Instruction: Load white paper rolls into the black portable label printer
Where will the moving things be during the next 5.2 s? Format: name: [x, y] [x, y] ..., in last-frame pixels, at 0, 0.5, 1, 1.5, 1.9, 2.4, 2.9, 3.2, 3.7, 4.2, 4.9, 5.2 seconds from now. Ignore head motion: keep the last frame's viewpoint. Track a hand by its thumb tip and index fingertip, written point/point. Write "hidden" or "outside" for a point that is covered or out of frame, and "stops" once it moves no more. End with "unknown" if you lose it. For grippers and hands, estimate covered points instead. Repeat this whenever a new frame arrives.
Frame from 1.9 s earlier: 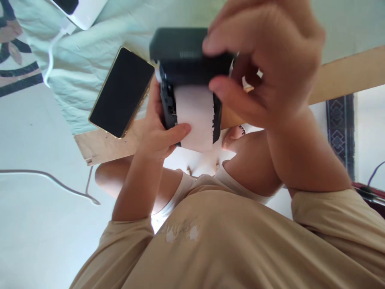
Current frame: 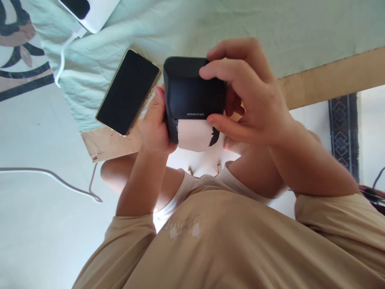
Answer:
black portable label printer: [194, 100] [190, 102] [202, 91] [197, 92] [188, 88] [192, 88] stops
white paper roll with narrow core: [195, 134] [190, 134] [203, 104] [218, 112] [315, 33] [289, 43] [296, 39] stops
white paper roll with wide core: hidden hidden hidden hidden [236, 67] [236, 67] [236, 67] [230, 66] [242, 63] [240, 80] [235, 76] [245, 76]
left hand: [148, 82]/[172, 83] [148, 79]/[171, 84] [182, 92]/[192, 87] [176, 94]/[185, 77] [164, 87]/[177, 80] [169, 84]/[180, 86] [161, 89]/[178, 80] [159, 89]/[178, 85] [164, 89]/[180, 80] [164, 88]/[179, 81] [166, 88]/[182, 83] [170, 85]/[183, 83]
right hand: [206, 117]/[193, 76] [199, 122]/[187, 68] [228, 60]/[222, 67] [225, 122]/[215, 95] [301, 31]/[293, 25] [266, 67]/[288, 28] [247, 89]/[236, 35] [227, 81]/[213, 56] [232, 79]/[243, 50] [221, 83]/[222, 61] [228, 80]/[231, 50] [225, 76]/[230, 61]

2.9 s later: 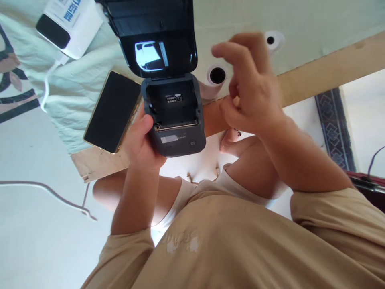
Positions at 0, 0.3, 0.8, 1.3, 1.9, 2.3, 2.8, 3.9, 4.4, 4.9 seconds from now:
white paper roll with wide core: [214, 81] [210, 79] [216, 80] [216, 95] [213, 90] [220, 91] [235, 67] [181, 124] [184, 127] [188, 129]
left hand: [143, 110]/[161, 98] [142, 109]/[160, 102] [147, 109]/[162, 98] [146, 108]/[162, 98] [148, 108]/[164, 101] [150, 106]/[165, 101] [156, 111]/[164, 104] [169, 124]/[162, 94] [181, 127]/[147, 83] [184, 129]/[154, 86]
right hand: [228, 99]/[209, 54] [210, 92]/[194, 70] [211, 93]/[217, 66] [200, 99]/[200, 77] [207, 94]/[208, 66] [202, 92]/[207, 76] [227, 74]/[224, 25] [188, 132]/[186, 138] [189, 130]/[191, 109] [209, 85]/[199, 36]

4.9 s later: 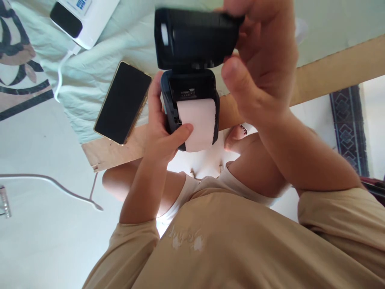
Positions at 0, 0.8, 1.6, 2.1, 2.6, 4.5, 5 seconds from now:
black portable label printer: [191, 96] [191, 109] [191, 106] [191, 103] [190, 107] [181, 97] [185, 98]
white paper roll with wide core: [197, 120] [195, 143] [198, 142] [197, 141] [194, 138] [255, 63] [234, 65]
left hand: [194, 120]/[164, 75] [183, 116]/[176, 88] [185, 111]/[177, 86] [181, 109]/[179, 86] [152, 89]/[173, 91] [159, 96]/[167, 89] [160, 97]/[169, 95]
right hand: [225, 71]/[217, 17] [201, 134]/[187, 69] [202, 129]/[186, 67] [206, 126]/[189, 67] [199, 123]/[186, 69] [242, 51]/[237, 69] [221, 77]/[224, 59]

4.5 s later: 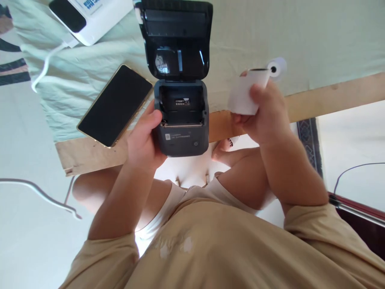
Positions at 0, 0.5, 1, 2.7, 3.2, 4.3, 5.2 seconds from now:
black portable label printer: [182, 108] [185, 109] [186, 109] [190, 111] [187, 115] [194, 111] [184, 117]
white paper roll with narrow core: [276, 69] [276, 69] [276, 69] hidden [190, 107] [196, 128] [187, 149]
white paper roll with wide core: [248, 92] [229, 88] [230, 79] stops
left hand: [161, 105]/[169, 99] [163, 106]/[171, 105] [164, 106]/[174, 104] [177, 109]/[179, 97] [177, 114]/[178, 97] [190, 144]/[167, 87] [163, 118]/[173, 99]
right hand: [239, 80]/[231, 92] [217, 95]/[220, 82] [265, 80]/[274, 45] unknown

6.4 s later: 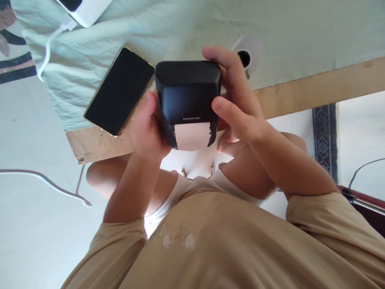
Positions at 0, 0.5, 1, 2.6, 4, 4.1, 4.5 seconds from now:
black portable label printer: [188, 100] [193, 98] [197, 95] [199, 95] [195, 95] stops
white paper roll with narrow core: [192, 136] [195, 121] [198, 106] [320, 42] [301, 49] stops
white paper roll with wide core: [244, 58] [244, 58] [244, 58] [244, 58] [255, 57] [247, 64] [245, 73]

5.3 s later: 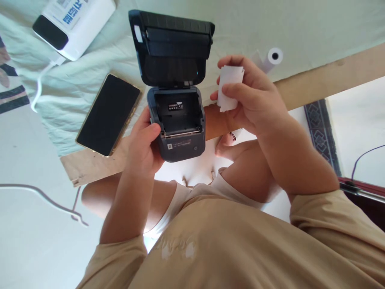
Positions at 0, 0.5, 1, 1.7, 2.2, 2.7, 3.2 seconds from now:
white paper roll with wide core: [230, 87] [231, 80] [183, 106] [179, 125] [183, 130] [182, 125] [183, 126]
left hand: [161, 119]/[162, 105] [158, 119]/[162, 106] [166, 120]/[165, 102] [181, 130]/[167, 104] [180, 135]/[157, 92] [183, 137]/[156, 93] [182, 159]/[148, 93]
right hand: [216, 85]/[219, 67] [223, 88]/[225, 51] [199, 120]/[173, 112] [183, 151]/[184, 152] [185, 131]/[185, 139] [187, 136]/[188, 142] [191, 110]/[174, 83]

